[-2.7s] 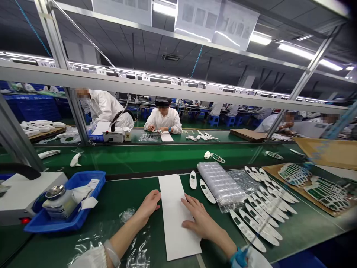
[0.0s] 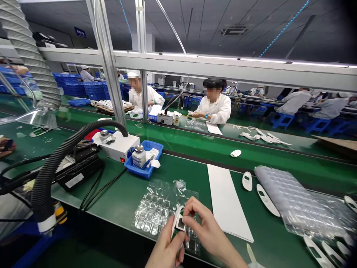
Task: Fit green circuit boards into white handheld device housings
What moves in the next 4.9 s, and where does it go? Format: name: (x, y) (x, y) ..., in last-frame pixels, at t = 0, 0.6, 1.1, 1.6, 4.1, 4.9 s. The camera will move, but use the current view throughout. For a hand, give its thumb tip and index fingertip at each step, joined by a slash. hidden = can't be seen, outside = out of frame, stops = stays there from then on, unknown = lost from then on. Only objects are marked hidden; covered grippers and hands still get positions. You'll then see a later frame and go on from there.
white housing with green circuit board: (179, 223) (167, 218) (169, 219) (166, 224) hidden (129, 236)
left hand: (187, 227)/(181, 216) (181, 233)/(165, 210) (179, 222)/(170, 213) (177, 224)/(175, 214) unknown
right hand: (184, 215)/(188, 221) (178, 220)/(173, 219) (180, 223)/(176, 227) (177, 219)/(175, 225) (165, 207)/(163, 205) (169, 200)/(170, 208)

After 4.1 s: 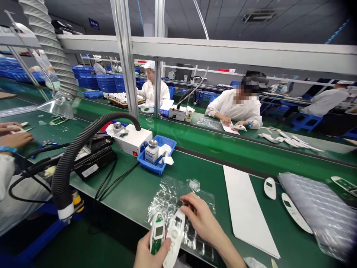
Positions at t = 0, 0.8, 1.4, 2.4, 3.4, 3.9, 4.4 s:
white housing with green circuit board: hidden (148, 234) (154, 237) (71, 244) (61, 249) (92, 265) hidden
white front cover with buttons: hidden (163, 236) (170, 237) (113, 239) (77, 245) (118, 259) (146, 255)
right hand: (181, 208)/(177, 205) (185, 201)/(186, 209) (176, 215)/(177, 225) (111, 226)/(113, 227) (78, 227)/(73, 241) (127, 242)/(113, 255) (149, 244)/(141, 242)

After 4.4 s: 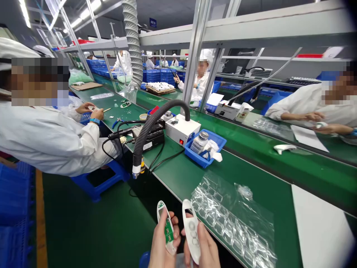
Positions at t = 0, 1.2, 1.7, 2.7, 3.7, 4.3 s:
white housing with green circuit board: hidden (216, 193) (211, 193) (215, 195) (222, 211) (223, 212)
white front cover with buttons: (191, 230) (234, 197) (229, 207) (228, 221) (246, 231) (245, 232)
small clear display lens: hidden hidden (262, 216) (266, 211) (243, 210) (242, 212)
right hand: (198, 222)/(184, 217) (238, 222)/(230, 220) (262, 213)/(258, 213) (269, 207)/(268, 214) (248, 205)/(246, 213) (249, 208)/(247, 216)

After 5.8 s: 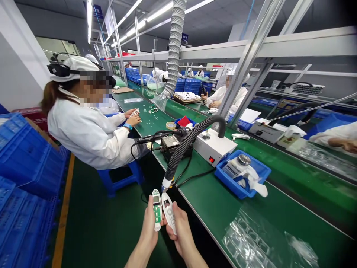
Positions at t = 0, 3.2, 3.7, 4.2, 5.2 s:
white housing with green circuit board: (157, 210) hidden hidden hidden outside
white front cover with buttons: (169, 213) hidden hidden hidden outside
right hand: (173, 199)/(163, 210) (356, 215)/(356, 211) outside outside unknown

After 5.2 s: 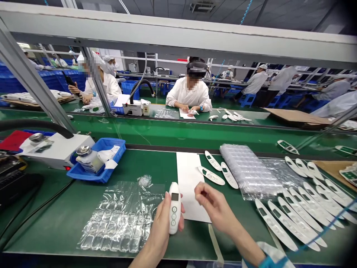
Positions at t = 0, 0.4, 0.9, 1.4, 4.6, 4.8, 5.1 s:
white housing with green circuit board: (173, 208) (172, 220) (172, 222) (170, 220) (152, 132) stops
white front cover with buttons: (175, 208) (173, 220) (173, 222) (171, 220) (151, 131) stops
white housing with green circuit board: (288, 147) (288, 147) (288, 147) (288, 147) (235, 136) (194, 203) (145, 232)
left hand: (169, 192)/(182, 202) (162, 202)/(176, 217) (161, 205)/(175, 221) (168, 209)/(174, 223) unknown
right hand: (196, 192)/(198, 199) (174, 204)/(174, 212) (173, 204)/(172, 212) (171, 205)/(170, 211) (243, 136)/(239, 140) (203, 180)/(196, 184) (166, 215)/(157, 209)

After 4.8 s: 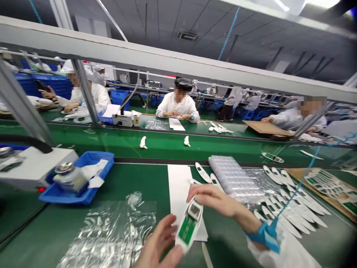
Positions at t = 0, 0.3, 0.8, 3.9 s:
white housing with green circuit board: (189, 224) (138, 265) outside hidden
left hand: (182, 251)/(180, 225) (160, 251)/(162, 241) (145, 262)/(149, 247) unknown
right hand: (196, 196)/(189, 201) (159, 239)/(150, 233) (144, 251)/(134, 265) (103, 236)/(101, 240)

